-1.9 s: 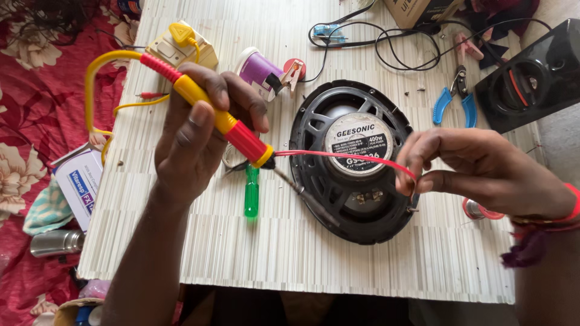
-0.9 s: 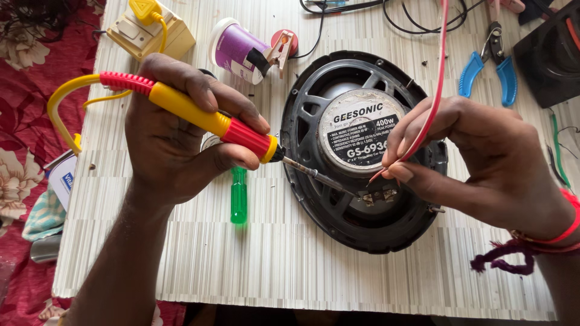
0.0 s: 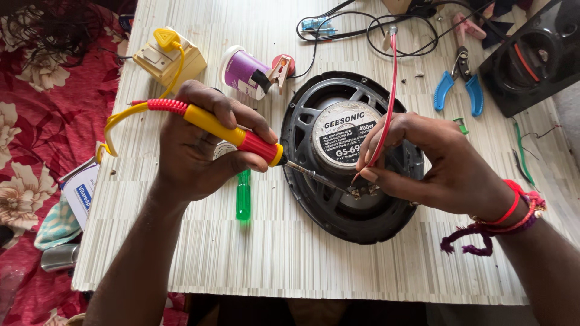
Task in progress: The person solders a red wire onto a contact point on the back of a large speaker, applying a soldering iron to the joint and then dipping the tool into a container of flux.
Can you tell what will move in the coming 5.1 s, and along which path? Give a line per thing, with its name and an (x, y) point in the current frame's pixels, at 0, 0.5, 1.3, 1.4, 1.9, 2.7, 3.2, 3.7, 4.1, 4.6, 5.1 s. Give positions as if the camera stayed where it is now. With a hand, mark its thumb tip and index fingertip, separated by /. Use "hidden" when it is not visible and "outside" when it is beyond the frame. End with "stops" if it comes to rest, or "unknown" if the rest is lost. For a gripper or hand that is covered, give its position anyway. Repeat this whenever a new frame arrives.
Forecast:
yellow and red soldering iron: (236, 137) (236, 141) (236, 147) (235, 148) (236, 150) (237, 150) (235, 150) (224, 148) (217, 147) (212, 147) (215, 127)
red wire: (391, 109) (390, 107) (389, 108) (389, 108) (387, 108) (388, 108) (389, 109) (383, 109) (383, 119) (389, 112) (383, 107)
left hand: (258, 165)/(223, 122) (259, 169)/(223, 128) (264, 177)/(221, 129) (263, 178)/(222, 130) (262, 180)/(220, 131) (264, 181)/(222, 132) (263, 181)/(218, 132) (252, 180)/(206, 128) (243, 181)/(201, 127) (239, 181)/(193, 126) (226, 140)/(212, 110)
right hand: (368, 176)/(378, 160) (369, 177)/(379, 162) (368, 180)/(376, 161) (367, 179)/(375, 162) (367, 180)/(376, 162) (368, 181)/(375, 161) (368, 181)/(376, 162) (367, 191)/(368, 175) (370, 187)/(375, 171) (375, 179)/(377, 159) (380, 156)/(390, 134)

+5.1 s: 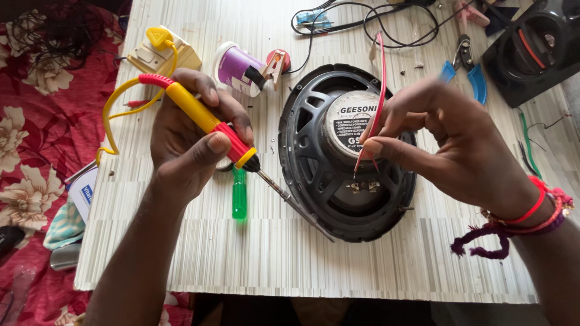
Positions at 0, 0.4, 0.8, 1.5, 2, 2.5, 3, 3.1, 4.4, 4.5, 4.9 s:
yellow and red soldering iron: (210, 124) (202, 116) (207, 116) (210, 120) (210, 122) (211, 125) (218, 133) (219, 133) (209, 134) (210, 133) (214, 134)
red wire: (382, 100) (365, 109) (363, 108) (366, 109) (368, 104) (350, 104) (341, 107) (341, 108) (343, 112) stops
left hand: (221, 138)/(207, 107) (214, 131)/(197, 101) (221, 132)/(200, 101) (229, 139)/(201, 103) (231, 141)/(198, 103) (234, 145)/(195, 104) (246, 160)/(200, 108) (247, 161)/(200, 109) (232, 166)/(189, 109) (235, 165)/(193, 113) (240, 163)/(196, 110)
right hand: (379, 150)/(389, 127) (373, 167)/(362, 151) (362, 169)/(357, 155) (360, 175)/(365, 162) (355, 179)/(355, 166) (354, 182)/(354, 172) stops

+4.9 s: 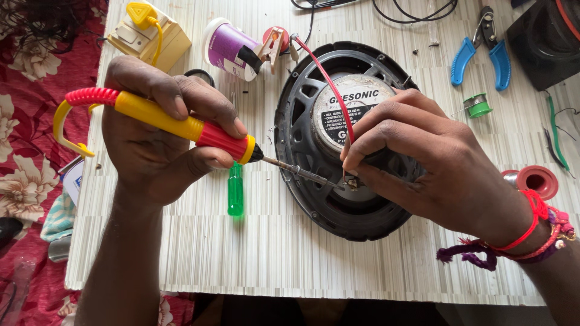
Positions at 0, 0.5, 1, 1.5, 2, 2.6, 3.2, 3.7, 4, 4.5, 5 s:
yellow and red soldering iron: (192, 129) (194, 129) (195, 129) (193, 131) (191, 134) (191, 134) (194, 141) (193, 144) stops
red wire: (340, 100) (339, 99) (338, 98) (337, 97) (335, 97) (333, 96) (330, 97) stops
left hand: (222, 162)/(171, 102) (225, 162)/(171, 101) (226, 160)/(171, 102) (224, 161)/(170, 105) (224, 165)/(168, 112) (231, 162)/(170, 106) (236, 171)/(170, 116) stops

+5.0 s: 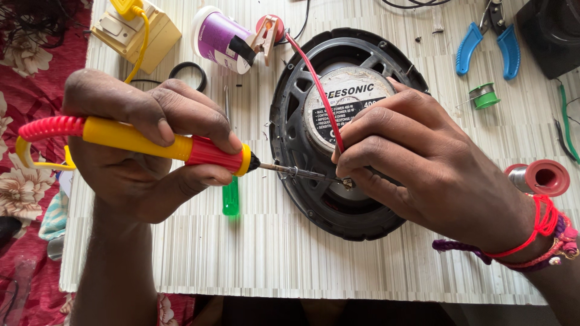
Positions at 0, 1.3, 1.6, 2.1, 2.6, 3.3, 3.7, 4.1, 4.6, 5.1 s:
yellow and red soldering iron: (181, 149) (163, 143) (197, 136) (171, 137) (182, 149) (171, 149) (165, 150) (169, 153) (177, 155) (183, 157)
red wire: (323, 93) (309, 100) (309, 104) (306, 104) (304, 105) (304, 104) (306, 102) (310, 97) stops
left hand: (230, 170)/(153, 120) (204, 176)/(145, 112) (218, 163)/(183, 103) (208, 167)/(144, 106) (226, 183)/(160, 123) (218, 182)/(156, 124) (213, 183)/(153, 129) (216, 189)/(156, 135) (223, 193)/(164, 139) (229, 193)/(166, 136)
right hand: (343, 184)/(349, 171) (346, 187)/(345, 174) (345, 195)/(349, 180) (347, 194)/(351, 181) (346, 191)/(348, 180) (350, 194)/(346, 182) (353, 188)/(350, 176) (350, 191)/(350, 174) (349, 192)/(351, 179) (350, 194)/(350, 181)

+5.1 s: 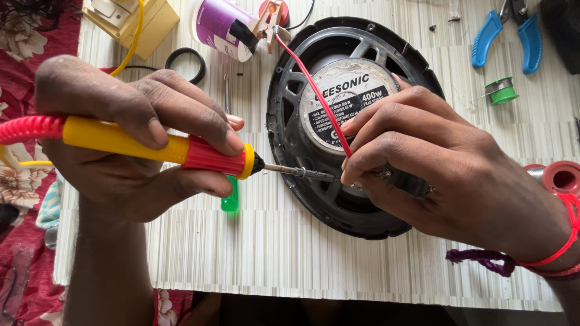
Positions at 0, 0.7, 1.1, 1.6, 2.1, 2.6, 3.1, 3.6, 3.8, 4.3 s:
left hand: (227, 189)/(157, 127) (229, 191)/(162, 129) (228, 191)/(162, 129) (224, 194)/(168, 138) (221, 197)/(161, 140) (227, 192)/(165, 139) (225, 190)/(168, 137) (226, 194)/(170, 142) (226, 189)/(164, 135) (228, 188)/(161, 126)

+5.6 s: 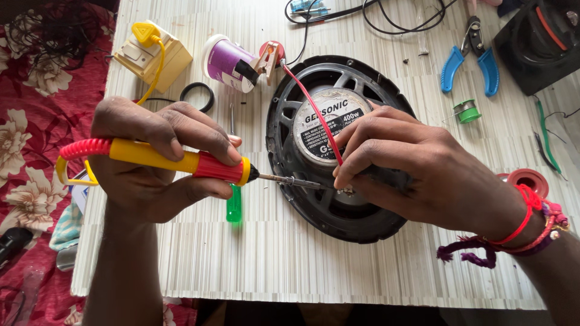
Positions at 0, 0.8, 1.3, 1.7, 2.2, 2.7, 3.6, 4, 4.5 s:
yellow and red soldering iron: (188, 162) (192, 163) (191, 164) (193, 166) (195, 167) (195, 169) (192, 179) (197, 184) (197, 187)
left hand: (224, 192)/(170, 141) (229, 192)/(174, 141) (229, 192)/(173, 143) (232, 196)/(176, 147) (231, 199)/(182, 152) (233, 203)/(185, 158) (227, 210)/(180, 169) (235, 218)/(187, 172) (235, 223)/(188, 176)

